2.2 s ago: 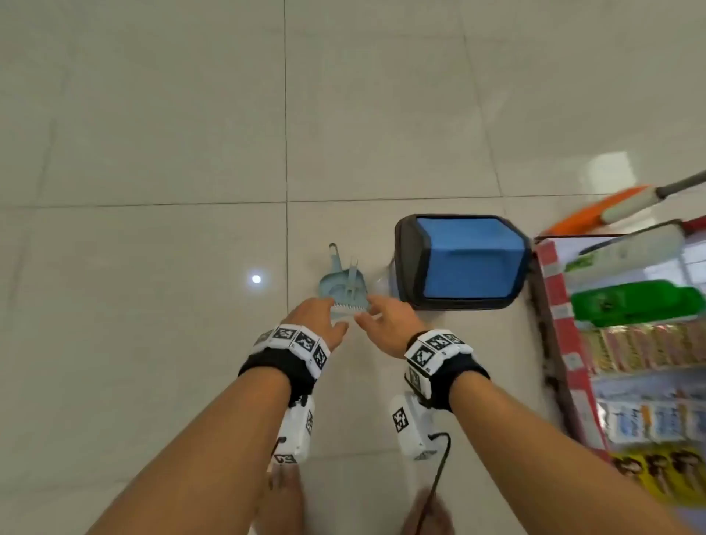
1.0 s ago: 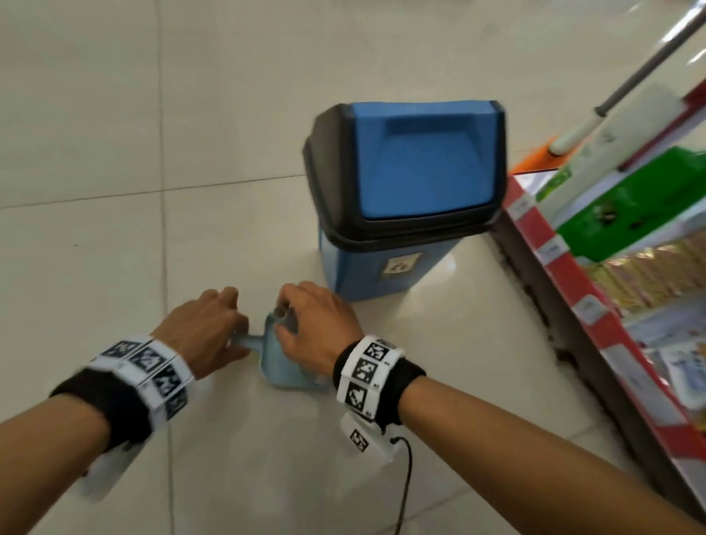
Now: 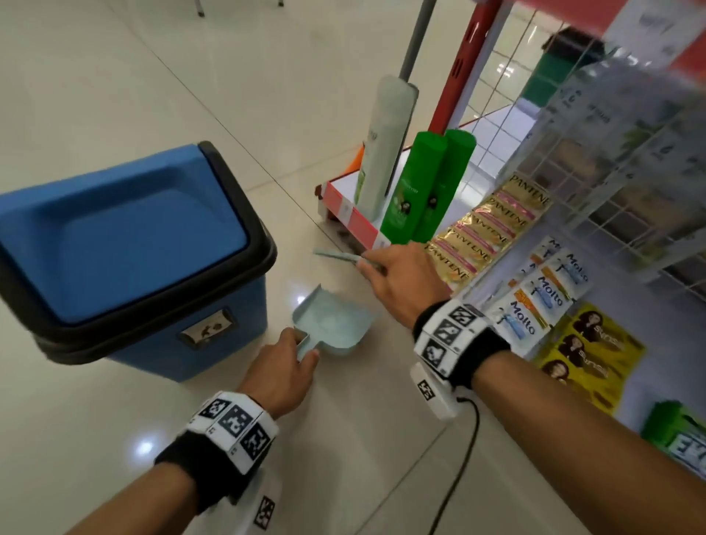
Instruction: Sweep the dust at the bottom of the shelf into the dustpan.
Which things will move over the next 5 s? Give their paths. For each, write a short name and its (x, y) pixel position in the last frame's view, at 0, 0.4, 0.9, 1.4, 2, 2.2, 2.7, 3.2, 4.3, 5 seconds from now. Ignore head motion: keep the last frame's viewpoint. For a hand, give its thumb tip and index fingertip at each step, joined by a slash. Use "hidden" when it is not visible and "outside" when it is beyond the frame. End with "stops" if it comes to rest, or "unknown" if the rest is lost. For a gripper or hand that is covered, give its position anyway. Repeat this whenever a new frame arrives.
light blue dustpan: (330, 323) (331, 326) (329, 333) (328, 343) (338, 348) (340, 348) (338, 349) (336, 350) (341, 352) (349, 356)
small light blue hand brush: (346, 257) (330, 234) (341, 260) (328, 251) (348, 268) (370, 293) (371, 300) (344, 264) (335, 257) (344, 267)
left hand: (316, 346)/(306, 339) (308, 343)/(304, 339) (307, 353)/(304, 343) (308, 370)/(304, 372) (320, 379)/(317, 373) (320, 378)/(316, 371) (318, 380)/(315, 379) (315, 382)/(314, 388) (318, 384)/(311, 398) (324, 387)/(320, 396)
right hand: (361, 260)/(360, 270) (342, 245)/(340, 244) (355, 264)/(355, 272) (346, 255)/(344, 260) (369, 277)/(368, 280) (390, 301)/(388, 312) (388, 302)/(390, 310) (363, 266)/(348, 258) (358, 254)/(352, 256) (358, 271)/(365, 277)

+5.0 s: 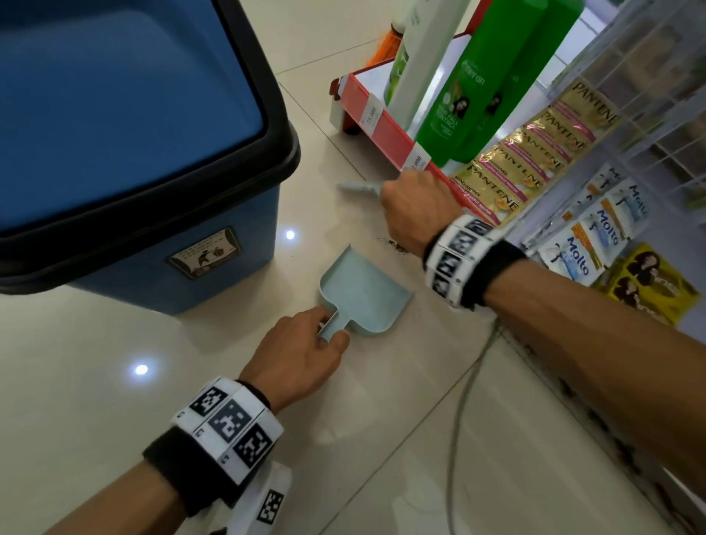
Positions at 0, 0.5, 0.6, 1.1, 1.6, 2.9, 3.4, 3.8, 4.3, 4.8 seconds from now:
light blue dustpan: (363, 292) (361, 291) (358, 283) (337, 283) (336, 282) (347, 315) (353, 335) (328, 350) (341, 350) (377, 356)
small light blue hand brush: (366, 189) (405, 231) (373, 196) (415, 240) (360, 172) (380, 229) (342, 216) (431, 281) (422, 277) (414, 266)
left hand: (346, 326)/(339, 335) (340, 319)/(336, 326) (338, 313)/(335, 322) (319, 303)/(314, 314) (316, 305)/(315, 313) (331, 339)/(324, 353) (332, 360)/(324, 371) (307, 377)/(298, 391) (321, 375)/(312, 387) (356, 377)/(346, 384)
right hand: (388, 191)/(394, 201) (421, 233)/(429, 244) (397, 199)/(402, 208) (437, 242)/(440, 249) (378, 187)/(378, 189) (413, 238)/(398, 234) (381, 213)/(352, 207) (454, 274)/(441, 280) (452, 276)/(434, 272) (459, 268)/(425, 252)

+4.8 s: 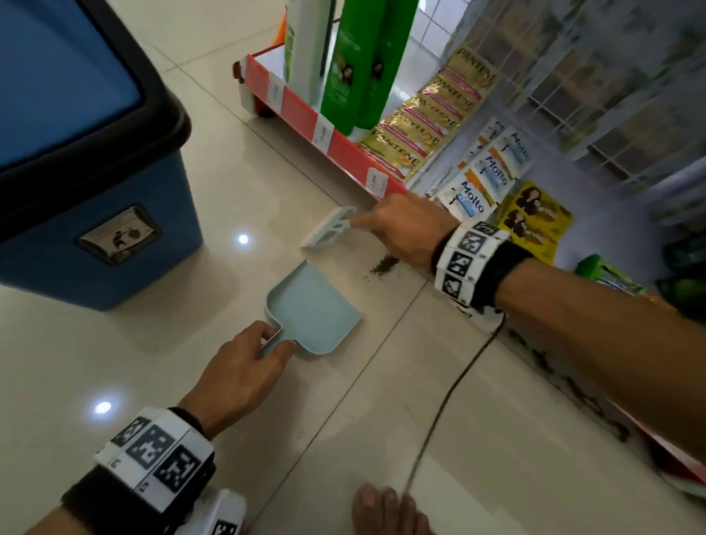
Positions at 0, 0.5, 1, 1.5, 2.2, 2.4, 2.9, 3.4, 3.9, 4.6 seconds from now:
light blue dustpan: (311, 311) (317, 297) (337, 293) (334, 293) (330, 302) (327, 307) (345, 312) (341, 329) (329, 350) (336, 366)
small light blue hand brush: (334, 227) (370, 233) (383, 235) (349, 199) (352, 215) (407, 262) (373, 227) (441, 286) (433, 315) (456, 340)
left hand: (293, 331)/(286, 341) (299, 319)/(291, 332) (321, 311)/(313, 323) (318, 313)/(310, 325) (313, 322)/(304, 333) (308, 326)/(301, 338) (324, 335)/(320, 346) (317, 357)/(314, 369) (306, 380)/(302, 395) (311, 397)/(306, 412)
right hand: (373, 222)/(343, 214) (396, 238)/(378, 229) (397, 255)/(405, 266) (365, 211)/(369, 211) (371, 221)/(372, 224) (432, 274)/(429, 276) (407, 240)/(399, 237) (488, 307)/(458, 287) (480, 325)/(442, 314) (503, 342)/(473, 335)

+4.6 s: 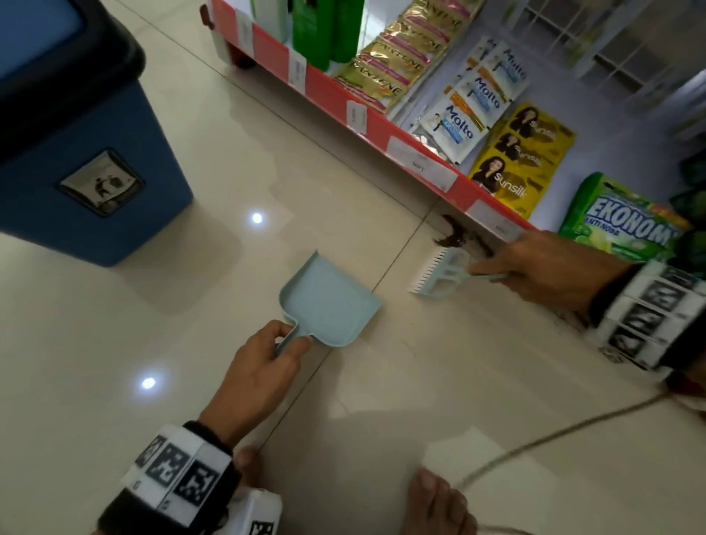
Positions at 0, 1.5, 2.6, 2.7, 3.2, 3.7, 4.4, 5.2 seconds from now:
light blue dustpan: (328, 302) (386, 293) (361, 275) (365, 278) (377, 289) (390, 310) (372, 293) (373, 333)
small light blue hand brush: (449, 272) (457, 237) (453, 244) (444, 222) (483, 270) (431, 243) (442, 224) (475, 300)
left hand: (305, 331)/(302, 346) (362, 315)/(355, 327) (340, 299)/(335, 312) (345, 301)/(339, 313) (354, 309)/(346, 325) (365, 331)/(356, 345) (343, 315)/(339, 327) (345, 361)/(340, 377)
right hand: (497, 269)/(466, 266) (494, 255)/(485, 258) (491, 252)/(487, 259) (478, 230)/(470, 235) (536, 284)/(503, 276) (484, 263)/(453, 253) (474, 247)/(456, 244) (519, 313)/(491, 297)

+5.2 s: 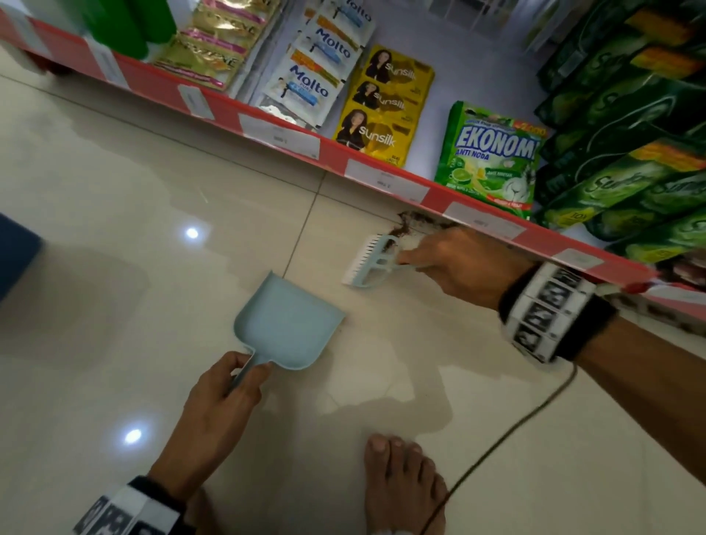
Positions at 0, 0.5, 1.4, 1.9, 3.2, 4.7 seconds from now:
light blue dustpan: (286, 324) (363, 295) (415, 303) (447, 308) (415, 303) (382, 298)
small light blue hand brush: (377, 260) (462, 238) (471, 263) (510, 277) (474, 272) (519, 265)
left hand: (263, 362)/(263, 380) (337, 324)/(331, 339) (393, 328)/(381, 337) (423, 331)/(413, 341) (389, 330)/(382, 340) (357, 328)/(355, 338)
right hand: (419, 260)/(391, 253) (470, 254)/(464, 226) (486, 298)/(484, 273) (507, 298)/(507, 288) (494, 299)/(485, 277) (530, 276)/(525, 273)

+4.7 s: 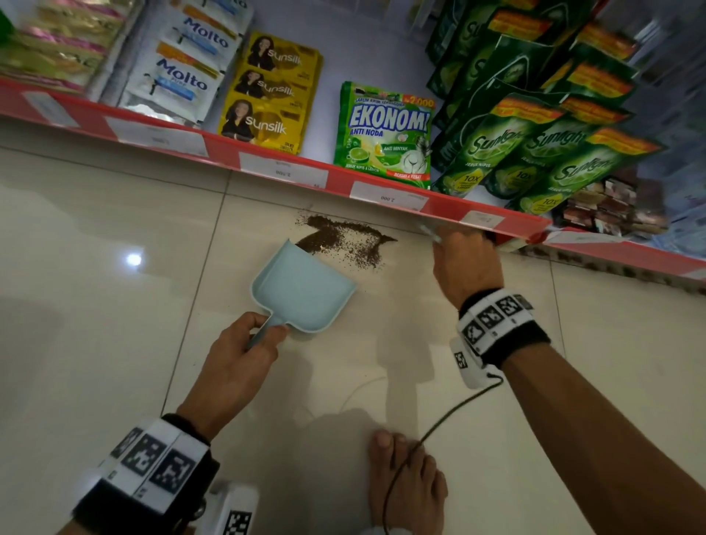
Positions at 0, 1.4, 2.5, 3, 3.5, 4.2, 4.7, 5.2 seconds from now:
light blue dustpan: (301, 289) (258, 301) (270, 299) (265, 303) (240, 346) (190, 375) (210, 356) (262, 318)
small light blue hand brush: (431, 234) (307, 213) (344, 244) (371, 250) (299, 232) (265, 285) (343, 242) (357, 256)
left hand: (279, 323)/(280, 334) (236, 338)/(237, 350) (258, 344)/(256, 357) (246, 339)/(244, 353) (218, 391)/(217, 409) (153, 419)/(155, 447) (176, 393)/(172, 419) (235, 346)/(219, 373)
right hand: (441, 243)/(439, 240) (337, 236)/(315, 221) (366, 261)/(348, 246) (375, 261)/(373, 266) (306, 226)/(305, 219) (274, 274)/(273, 265) (350, 230)/(358, 235) (368, 261)/(366, 268)

